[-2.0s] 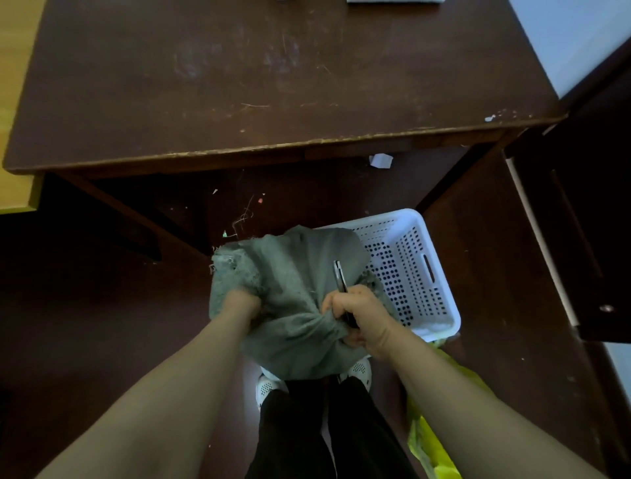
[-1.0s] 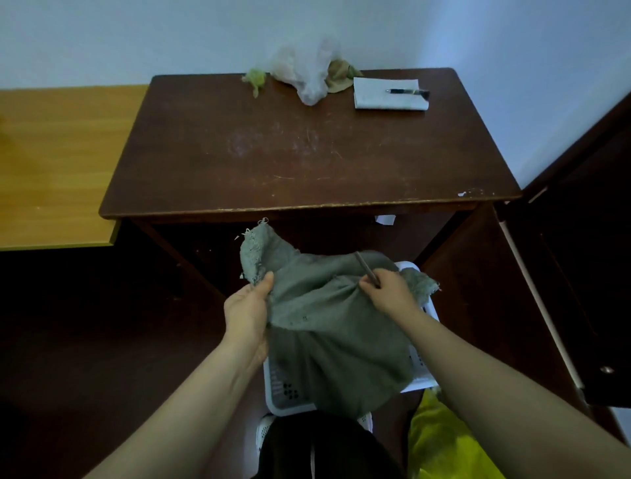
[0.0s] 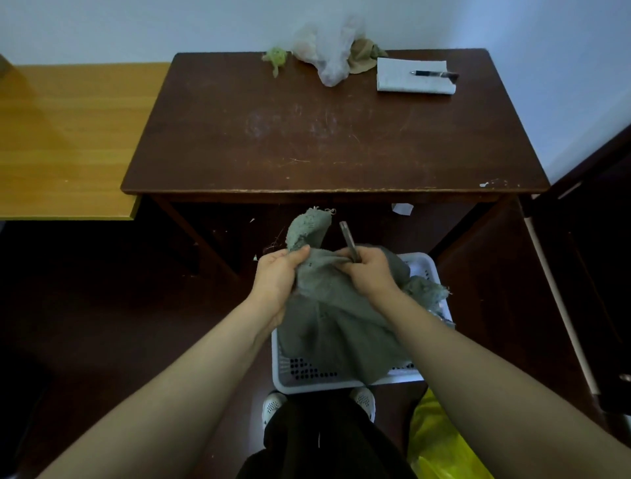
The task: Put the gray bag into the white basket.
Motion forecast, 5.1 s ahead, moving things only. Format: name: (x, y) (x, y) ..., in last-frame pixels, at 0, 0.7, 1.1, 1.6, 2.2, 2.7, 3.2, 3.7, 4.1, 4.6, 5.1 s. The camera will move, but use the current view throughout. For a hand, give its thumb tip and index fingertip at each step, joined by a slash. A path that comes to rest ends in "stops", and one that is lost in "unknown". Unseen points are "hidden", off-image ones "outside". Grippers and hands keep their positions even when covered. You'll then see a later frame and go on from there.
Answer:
gray cloth bag: (340, 306) (347, 290) (353, 280) (323, 264) (288, 308) (288, 305) (295, 309) (281, 292) (295, 305) (316, 324) (316, 324)
pen with clear cap: (350, 243) (403, 210) (402, 182) (372, 162) (358, 236) (354, 238) (384, 265) (368, 268) (382, 284) (390, 304) (400, 294)
left hand: (305, 246)/(317, 253) (302, 285)/(293, 289) (296, 221)/(306, 229) (285, 184)/(290, 186) (299, 312)/(275, 286) (314, 315)/(279, 275) (316, 292)/(317, 281) (337, 303)/(349, 298) (285, 281)/(291, 271) (320, 258)/(333, 262) (307, 243)/(314, 253)
right hand: (334, 262)/(329, 257) (373, 233)/(368, 227) (386, 204)/(379, 197) (352, 191)/(352, 193) (350, 259)/(343, 257) (342, 260)/(335, 258) (374, 292)/(370, 286) (347, 283)/(351, 285) (365, 305)/(365, 303) (380, 325)/(378, 322) (384, 312)/(385, 317)

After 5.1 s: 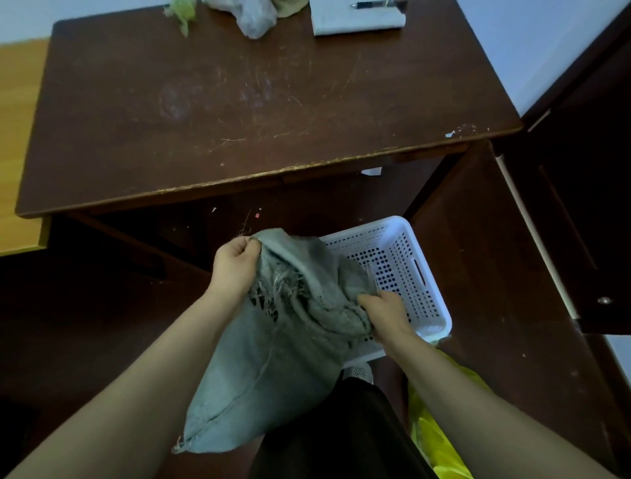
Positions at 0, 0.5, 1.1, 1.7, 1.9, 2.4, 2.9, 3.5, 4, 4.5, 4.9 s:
gray cloth bag: (281, 336) (290, 342) (286, 332) (293, 326) (297, 320) (308, 315) (339, 294) (309, 301) (278, 320) (272, 312) (282, 297)
pen with clear cap: (373, 281) (376, 278) (372, 293) hidden hidden hidden hidden hidden (298, 261) (337, 271) (334, 293)
left hand: (253, 244)/(265, 254) (289, 261)/(294, 280) (290, 258)/(293, 274) (249, 301)/(251, 299) (277, 365)/(249, 326) (251, 335)/(256, 331) (258, 253)/(274, 245) (223, 316)/(226, 309) (283, 359)/(237, 308) (262, 302)/(258, 298) (274, 289)/(289, 287)
right hand: (357, 304)/(360, 310) (362, 298)/(366, 304) (355, 315)/(360, 324) (331, 290)/(329, 295) (334, 292)/(339, 298) (370, 297)/(367, 294) (416, 291)/(418, 292) (370, 261)/(383, 281) (289, 279)/(293, 291) (312, 300)/(320, 284) (321, 320)/(324, 305)

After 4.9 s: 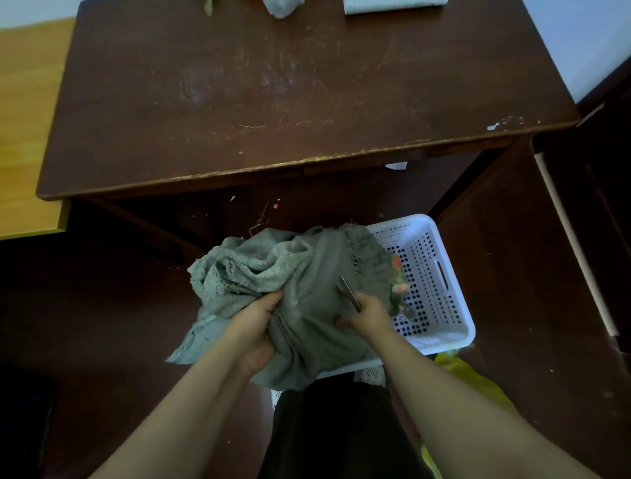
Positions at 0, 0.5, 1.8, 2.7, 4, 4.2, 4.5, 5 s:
gray cloth bag: (296, 296) (282, 292) (295, 308) (301, 308) (274, 316) (276, 328) (276, 316) (289, 337)
pen with clear cap: (350, 294) (364, 287) (377, 274) (378, 249) (286, 248) (272, 217) (281, 213) (290, 260)
left hand: (287, 288)/(303, 288) (242, 284)/(222, 291) (245, 269)/(253, 265) (281, 270)/(278, 286) (282, 349)/(275, 333) (268, 319)/(232, 282) (298, 321)/(243, 268) (280, 291)/(285, 275)
right hand: (336, 322)/(339, 306) (346, 303)/(352, 316) (366, 282)/(375, 301) (367, 258)/(374, 279) (281, 268)/(282, 274) (256, 229)/(272, 252) (266, 215)/(281, 243) (273, 268)/(280, 290)

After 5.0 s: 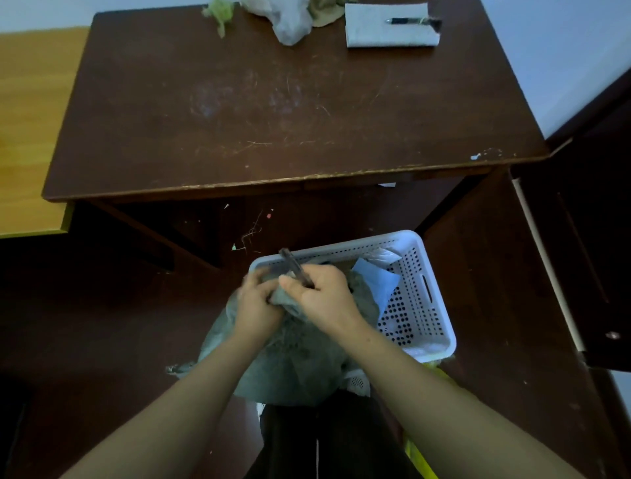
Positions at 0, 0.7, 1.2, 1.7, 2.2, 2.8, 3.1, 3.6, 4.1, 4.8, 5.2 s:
gray cloth bag: (291, 341) (283, 336) (298, 335) (306, 335) (291, 347) (298, 337) (315, 316) (323, 305) (322, 318) (293, 322) (300, 323)
pen with clear cap: (297, 269) (334, 242) (367, 260) (382, 285) (336, 290) (372, 297) (404, 295) (382, 290) (386, 276) (379, 259) (369, 240)
left hand: (282, 298)/(287, 283) (279, 310)/(285, 302) (286, 304)/(287, 282) (274, 313)/(289, 317) (286, 353)/(297, 332) (262, 325)/(264, 325) (322, 274)/(330, 270) (318, 253)/(328, 257) (307, 265)/(320, 262) (229, 314)/(225, 322) (246, 334)/(249, 341)
right hand: (280, 276)/(287, 296) (319, 266)/(327, 270) (342, 275)/(347, 284) (365, 301)/(369, 306) (332, 324)/(327, 323) (356, 329)/(363, 327) (378, 316)/(382, 322) (359, 316)/(363, 321) (358, 271)/(368, 286) (355, 275)/(356, 280) (348, 258)/(347, 263)

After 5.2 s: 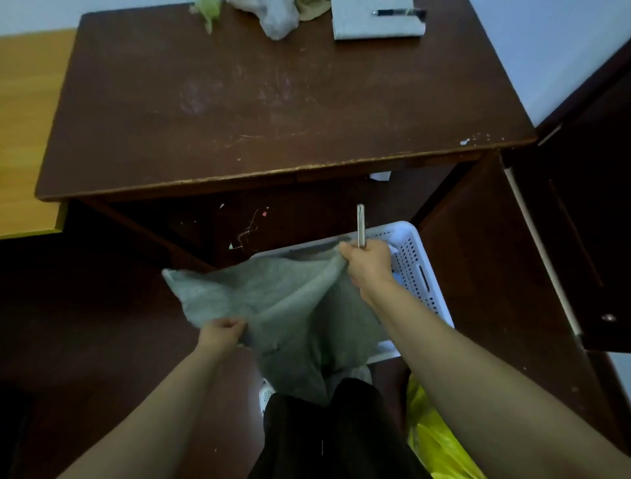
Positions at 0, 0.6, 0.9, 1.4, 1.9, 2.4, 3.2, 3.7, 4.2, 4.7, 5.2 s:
gray cloth bag: (296, 311) (298, 321) (308, 284) (296, 281) (290, 299) (292, 315) (328, 307) (309, 292) (302, 282) (299, 295) (299, 299)
pen with clear cap: (361, 226) (335, 267) (388, 266) (381, 300) (349, 269) (356, 237) (385, 276) (385, 253) (378, 259) (340, 224) (359, 191)
left hand: (243, 326)/(246, 332) (282, 283)/(280, 300) (280, 238)/(284, 236) (307, 285)/(302, 270) (319, 340)/(316, 324) (307, 355)/(286, 342) (299, 297)/(297, 295) (296, 250)/(285, 245) (309, 243)/(305, 233) (300, 285)/(299, 270) (253, 310)/(252, 307)
right hand: (341, 245)/(340, 250) (307, 285)/(311, 296) (360, 280)/(363, 285) (365, 321)/(369, 323) (338, 299)/(339, 297) (341, 270)/(352, 265) (374, 296)/(391, 295) (372, 262)/(372, 271) (364, 279)/(372, 282) (326, 253)/(333, 248) (332, 221)/(334, 219)

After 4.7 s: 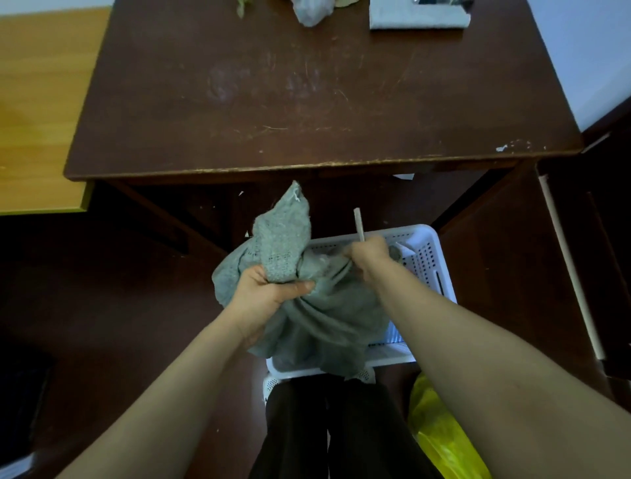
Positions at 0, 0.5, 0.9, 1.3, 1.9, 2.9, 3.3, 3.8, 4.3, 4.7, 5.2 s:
gray cloth bag: (311, 296) (310, 300) (319, 329) (337, 329) (346, 300) (352, 329) (325, 327) (330, 323) (346, 306) (347, 282) (345, 314)
pen with clear cap: (359, 225) (382, 195) (395, 252) (427, 270) (421, 276) (378, 231) (418, 227) (389, 218) (437, 219) (423, 269) (427, 243)
left hand: (313, 289)/(313, 274) (264, 306)/(263, 304) (291, 271)/(285, 253) (295, 278)/(300, 273) (334, 224)/(352, 220) (350, 286)/(364, 283) (298, 312)/(298, 295) (288, 306)/(296, 311) (290, 250)/(284, 244) (334, 193)/(338, 184) (337, 302)/(351, 294)
right hand: (342, 253)/(350, 249) (351, 224)/(354, 222) (364, 273)/(373, 276) (393, 288)/(404, 291) (398, 300)/(397, 297) (368, 263)/(371, 258) (375, 244)/(367, 237) (356, 246)/(352, 244) (403, 222)/(403, 241) (398, 282)/(405, 289) (402, 237)/(407, 253)

